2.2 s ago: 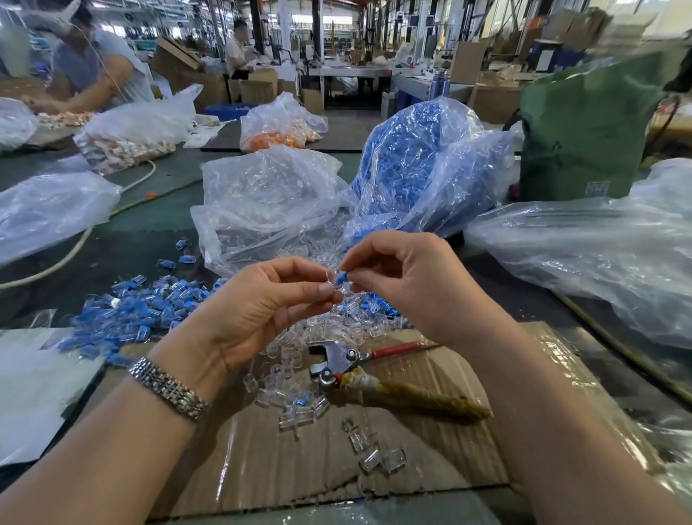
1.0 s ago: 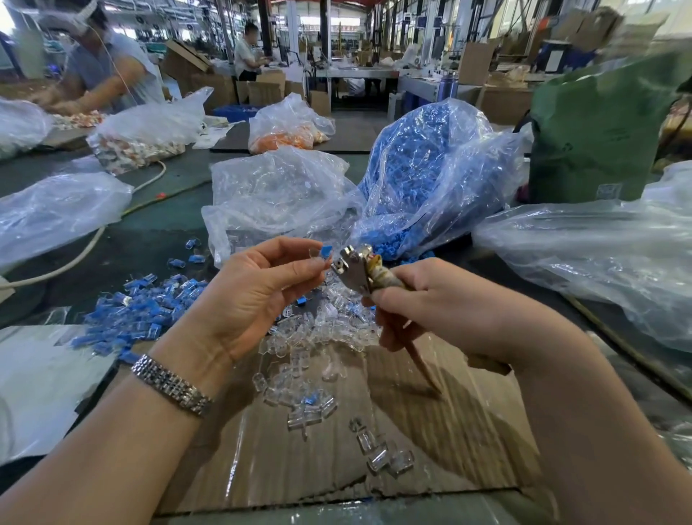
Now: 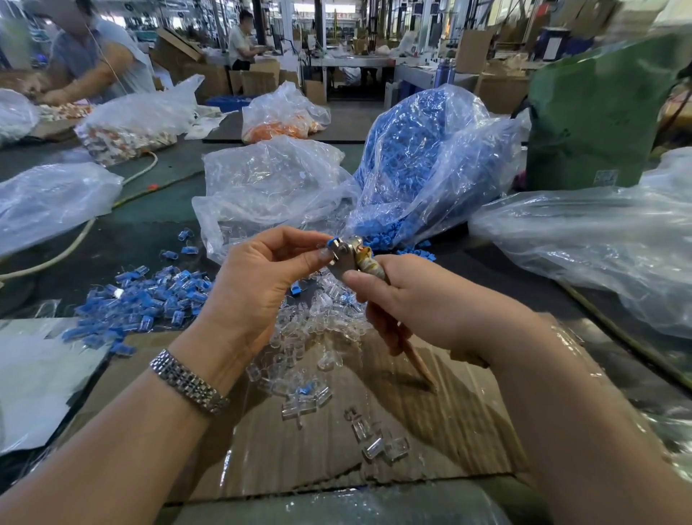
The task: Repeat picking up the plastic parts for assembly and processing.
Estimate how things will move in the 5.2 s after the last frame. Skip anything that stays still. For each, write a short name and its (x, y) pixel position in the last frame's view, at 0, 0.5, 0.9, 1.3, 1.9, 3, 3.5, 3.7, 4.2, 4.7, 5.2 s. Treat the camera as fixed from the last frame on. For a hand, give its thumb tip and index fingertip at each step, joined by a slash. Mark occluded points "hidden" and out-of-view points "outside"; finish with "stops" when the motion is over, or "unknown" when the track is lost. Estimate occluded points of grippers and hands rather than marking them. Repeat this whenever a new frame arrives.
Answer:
pliers with red and taped handles: (374, 275) (370, 336) (371, 371) (382, 371) (382, 371) (382, 371) (382, 371) (382, 371) (382, 371) (367, 319) (382, 281)
clear plastic housing: hidden hidden hidden hidden (315, 271) (333, 260) (332, 265) (334, 264) (327, 257) (303, 238) (320, 248)
blue plastic insert: hidden hidden hidden hidden hidden (357, 229) (339, 264) (342, 261) (336, 260) (313, 236) (328, 246)
left hand: (328, 259)/(331, 241) (270, 257)/(278, 244) (300, 265)/(307, 252) (310, 280)/(313, 281) (309, 269)/(316, 262) (327, 263)/(344, 263) (329, 263)/(347, 263) (322, 268)/(342, 261) (322, 273)/(335, 260) (302, 251)/(315, 236) (318, 264)/(329, 244)
right hand: (343, 271)/(370, 308) (366, 359)/(380, 335) (357, 393)/(362, 345) (415, 252)/(415, 264) (410, 288)/(405, 284) (353, 248)/(346, 226) (349, 263)/(340, 258) (349, 264)/(348, 261) (347, 294)/(361, 261) (369, 340)/(389, 344) (365, 292)/(373, 312)

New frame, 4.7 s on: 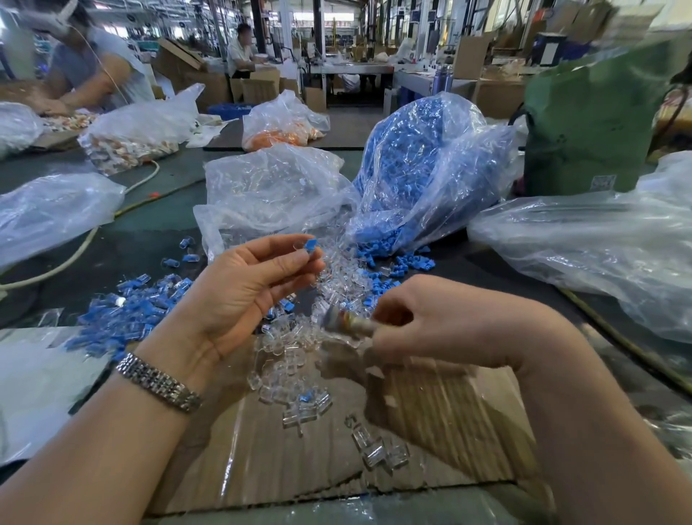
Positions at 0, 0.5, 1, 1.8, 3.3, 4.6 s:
pliers with red and taped handles: (365, 327) (380, 289) (370, 286) (377, 369) (388, 374) (388, 374)
clear plastic housing: (302, 247) (319, 256) (320, 257) hidden hidden hidden
blue plastic insert: (311, 245) (326, 254) (327, 255) hidden hidden hidden
clear plastic housing: hidden hidden hidden hidden (338, 288) (325, 272)
left hand: (300, 259)/(314, 244) (317, 272)/(328, 252) (321, 270)/(329, 251) (308, 302)/(328, 294) (333, 295)/(338, 282) (325, 285)/(335, 271)
right hand: (368, 347)/(388, 351) (363, 300)/(372, 319) (340, 291)/(363, 310) (382, 398)/(374, 348) (387, 304)/(390, 309) (378, 371)/(377, 321)

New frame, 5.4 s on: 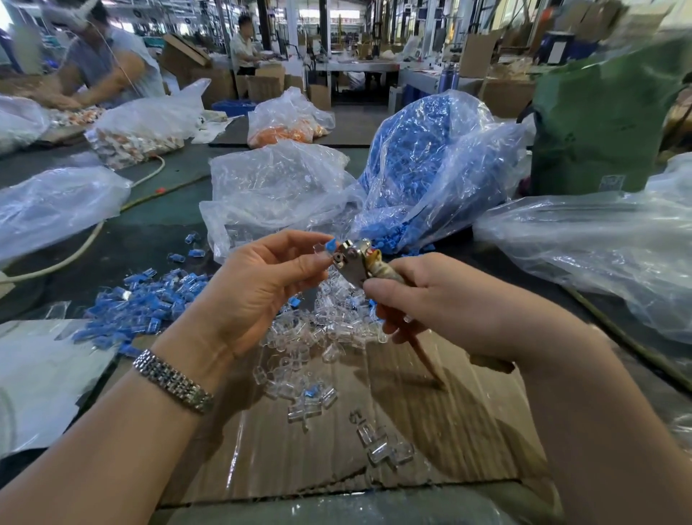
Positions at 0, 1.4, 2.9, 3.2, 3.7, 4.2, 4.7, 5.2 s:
pliers with red and taped handles: (385, 279) (384, 383) (399, 388) (399, 388) (399, 388) (399, 388) (395, 286) (382, 279)
clear plastic housing: hidden hidden (337, 269) (343, 261) (332, 260) (322, 255) (316, 243) (323, 246)
blue plastic insert: hidden hidden (348, 258) (349, 254) (342, 259) (332, 252) (326, 241) (330, 242)
left hand: (323, 264)/(332, 246) (321, 292)/(337, 281) (345, 285)/(333, 267) (339, 272)/(340, 263) (328, 274)/(342, 260) (318, 268)/(329, 253) (316, 260)/(329, 241) (326, 257)/(333, 237)
right hand: (361, 282)/(381, 309) (383, 410)/(382, 361) (357, 257)/(357, 259) (355, 255)/(355, 256) (349, 262)/(349, 262) (409, 422)/(393, 353) (378, 290)/(396, 310) (368, 272)/(371, 301)

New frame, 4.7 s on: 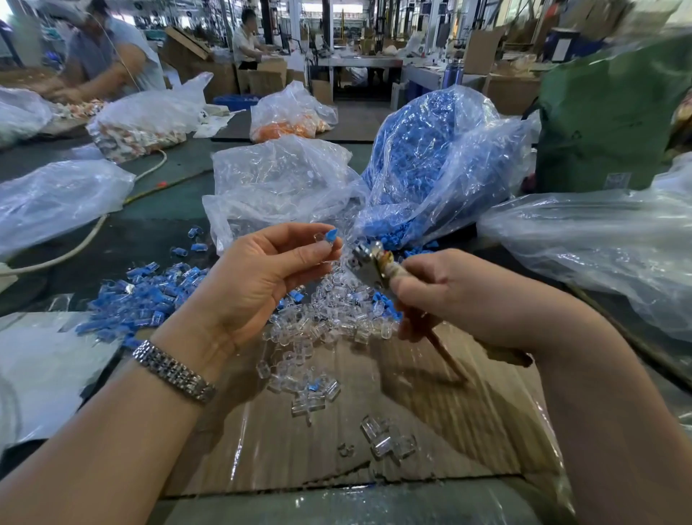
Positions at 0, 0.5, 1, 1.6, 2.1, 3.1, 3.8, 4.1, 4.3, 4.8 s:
pliers with red and taped handles: (400, 281) (387, 274) (384, 272) (389, 366) (391, 383) stops
clear plastic housing: (321, 237) (329, 240) (336, 247) hidden hidden hidden hidden hidden hidden hidden
clear plastic housing: hidden hidden hidden hidden hidden hidden hidden (336, 283) (338, 277) (352, 273)
left hand: (321, 255)/(335, 236) (332, 251)/(338, 231) (336, 255)/(345, 234) (275, 269)/(288, 259) (338, 314)/(341, 307) (346, 316)/(342, 313) (349, 312)/(346, 305) (337, 286)/(337, 286) (335, 288)/(338, 276) (341, 281)/(358, 267)
right hand: (383, 285)/(400, 306) (374, 267)/(376, 296) (353, 272)/(377, 293) (391, 394)/(390, 356) (373, 379)/(378, 347) (413, 288)/(407, 287) (398, 264)/(392, 262) (395, 262)/(389, 261) (380, 263)/(386, 261) (370, 270)/(367, 266)

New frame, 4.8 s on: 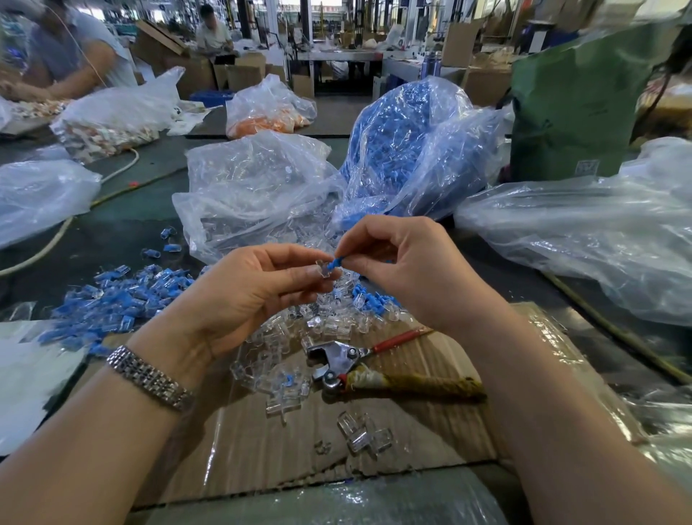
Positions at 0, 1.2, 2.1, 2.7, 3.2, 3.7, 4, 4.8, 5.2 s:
pliers with red and taped handles: (370, 376) (375, 286) (361, 269) (356, 364) (368, 375) stops
clear plastic housing: (324, 268) (292, 228) (311, 244) hidden hidden hidden hidden hidden hidden
blue plastic insert: (334, 264) (303, 227) (318, 240) hidden hidden hidden hidden hidden hidden
clear plastic housing: hidden hidden hidden hidden hidden (308, 285) (316, 274) (325, 261) (316, 256)
left hand: (314, 277)/(330, 262) (289, 246)/(303, 228) (313, 254)/(318, 234) (289, 279)/(295, 275) (306, 292)/(309, 290) (308, 283)/(312, 280) (312, 286)/(320, 270) (320, 276)/(335, 259) (310, 269)/(323, 252)
right hand: (343, 265)/(339, 260) (350, 305)/(368, 310) (324, 268)/(350, 292) (353, 394)/(355, 348) (358, 275)/(371, 283) (392, 292)/(388, 288) (389, 293)/(389, 298) (338, 263)/(338, 255) (371, 405)/(359, 338)

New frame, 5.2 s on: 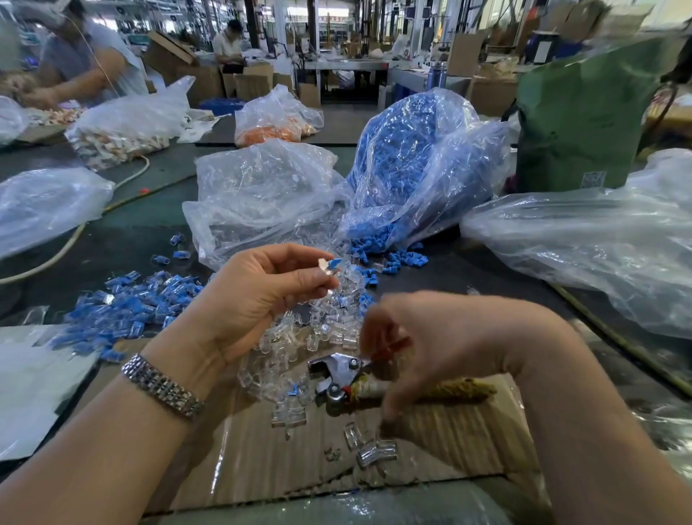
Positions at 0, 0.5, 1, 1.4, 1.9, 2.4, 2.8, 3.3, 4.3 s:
pliers with red and taped handles: (371, 385) (374, 296) (376, 281) (373, 277) (364, 376) (372, 390) stops
clear plastic housing: (324, 265) (307, 245) (323, 256) (323, 257) hidden hidden hidden hidden hidden
blue plastic insert: (334, 263) (317, 243) (329, 251) (330, 253) hidden hidden hidden hidden hidden
clear plastic housing: hidden hidden hidden hidden hidden hidden (317, 282) (330, 277) (336, 281)
left hand: (318, 278)/(331, 261) (305, 260)/(318, 241) (324, 264)/(334, 241) (323, 264)/(332, 243) (307, 293)/(302, 296) (324, 302)/(309, 313) (321, 285)/(317, 284) (324, 292)/(338, 273) (336, 294)/(345, 275)
right hand: (378, 415)/(366, 348) (365, 319)/(379, 328) (354, 286)/(366, 312) (339, 277)/(369, 314) (363, 409)/(364, 362) (377, 288)/(385, 291) (392, 299)/(384, 295) (389, 297)/(392, 300) (363, 269)/(355, 261)

